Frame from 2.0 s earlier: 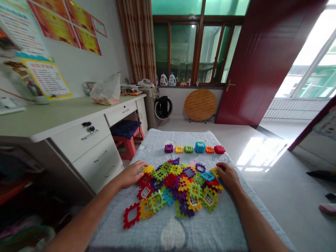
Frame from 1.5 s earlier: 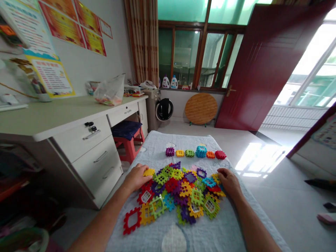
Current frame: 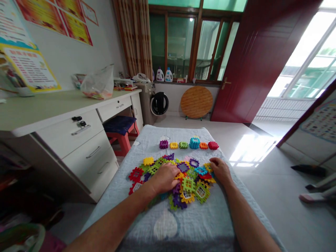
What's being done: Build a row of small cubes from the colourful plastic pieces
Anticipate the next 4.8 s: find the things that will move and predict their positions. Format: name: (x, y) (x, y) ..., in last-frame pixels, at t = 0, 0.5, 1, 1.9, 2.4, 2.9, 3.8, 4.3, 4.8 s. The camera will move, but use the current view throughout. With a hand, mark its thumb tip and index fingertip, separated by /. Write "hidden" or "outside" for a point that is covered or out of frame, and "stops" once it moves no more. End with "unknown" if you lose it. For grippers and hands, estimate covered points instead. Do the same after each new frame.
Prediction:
yellow plastic piece: (149, 161) (149, 161) (149, 161) (150, 159) (150, 158) (174, 142) (177, 143) (176, 143) (174, 144)
orange lattice piece: (180, 176) (166, 157) hidden hidden hidden hidden hidden hidden hidden
left hand: (180, 183)/(180, 179) (168, 159)/(170, 156) (165, 168)/(169, 157) (148, 165)/(154, 153) (149, 164)/(152, 152) (173, 148)/(174, 139) (173, 150)/(176, 143) (176, 147)/(178, 138) (149, 165)/(154, 159)

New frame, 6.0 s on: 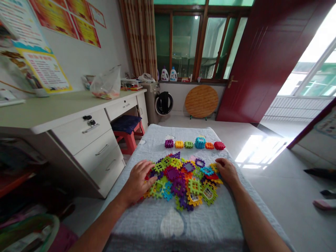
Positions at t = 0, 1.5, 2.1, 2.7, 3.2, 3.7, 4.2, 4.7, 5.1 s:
green lattice piece: (159, 167) (159, 167) (174, 161) (178, 162) (166, 160) (163, 164) (170, 161) (170, 161) (168, 158)
left hand: (155, 177)/(156, 167) (168, 173)/(171, 162) (172, 168)/(178, 154) (176, 169)/(180, 155) (162, 160)/(169, 149) (161, 160)/(164, 157) (172, 167)/(171, 162) (168, 167)/(172, 162) (168, 162)/(171, 160)

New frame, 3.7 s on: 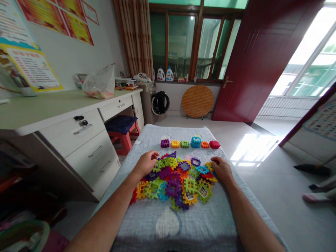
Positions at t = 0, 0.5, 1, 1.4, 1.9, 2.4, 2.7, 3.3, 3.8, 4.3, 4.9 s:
green lattice piece: (159, 165) (165, 161) (165, 161) (163, 158) (156, 164) (155, 164) (156, 163) (155, 165) (162, 151) (186, 142) (188, 143)
left hand: (156, 160)/(160, 157) (168, 167)/(167, 162) (164, 167)/(168, 162) (164, 162)/(167, 160) (155, 160)/(160, 159) (155, 167)/(158, 161) (154, 168)/(158, 159) (150, 171)/(157, 163) (160, 157)/(164, 150) (183, 146)/(184, 140) (187, 149)/(186, 141)

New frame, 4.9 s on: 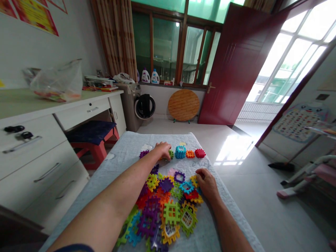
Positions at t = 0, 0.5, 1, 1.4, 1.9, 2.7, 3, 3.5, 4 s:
yellow frame piece: (194, 181) (194, 181) (194, 181) (194, 181) (194, 181) (195, 181) (198, 176) (200, 182) (202, 180)
red frame piece: (80, 251) (80, 251) (80, 251) (80, 251) (80, 251) (99, 230) (112, 217) (103, 232) (99, 235)
light blue arch piece: (187, 187) (187, 187) (187, 187) (187, 187) (187, 187) (187, 187) (187, 187) (187, 187) (176, 180)
left hand: (170, 162)/(170, 151) (169, 161)/(169, 154) (165, 161)/(168, 154) (166, 160)/(168, 153) (155, 168)/(156, 152) (108, 229)/(110, 201) (120, 217)/(121, 191) (110, 216)/(115, 194) (114, 211)/(117, 196)
right hand: (199, 176)/(195, 174) (199, 176)/(196, 174) (199, 176)/(196, 174) (199, 176)/(196, 174) (200, 177)/(196, 173) (198, 181)/(194, 172) (201, 174)/(199, 168) (194, 185)/(192, 179) (183, 183)/(182, 183)

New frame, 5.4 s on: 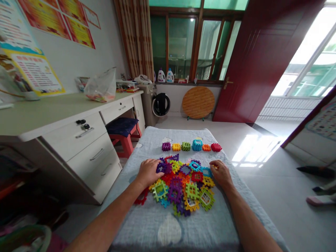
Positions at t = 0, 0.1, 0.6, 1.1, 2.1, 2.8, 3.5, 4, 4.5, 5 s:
dark purple frame piece: (160, 162) (161, 161) (158, 157) (162, 157) (159, 155) (158, 156) (157, 145) stops
left hand: (162, 174)/(161, 163) (162, 174)/(162, 162) (156, 162)/(160, 153) (160, 165)/(165, 155) (157, 160)/(161, 152) (153, 162)/(159, 157) (155, 151)/(158, 147) stops

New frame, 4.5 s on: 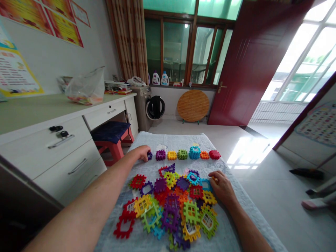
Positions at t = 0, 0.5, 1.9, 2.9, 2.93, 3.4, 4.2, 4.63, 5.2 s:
dark purple frame piece: (146, 188) (146, 188) (146, 188) (150, 185) (149, 183) (150, 170) (150, 153) stops
left hand: (146, 161)/(149, 157) (146, 160)/(150, 157) (140, 180)/(148, 173) (150, 190)/(149, 183) (151, 188)/(149, 183) (151, 196)/(152, 182) (146, 159)/(153, 150) (147, 160)/(155, 149) (147, 160)/(155, 148)

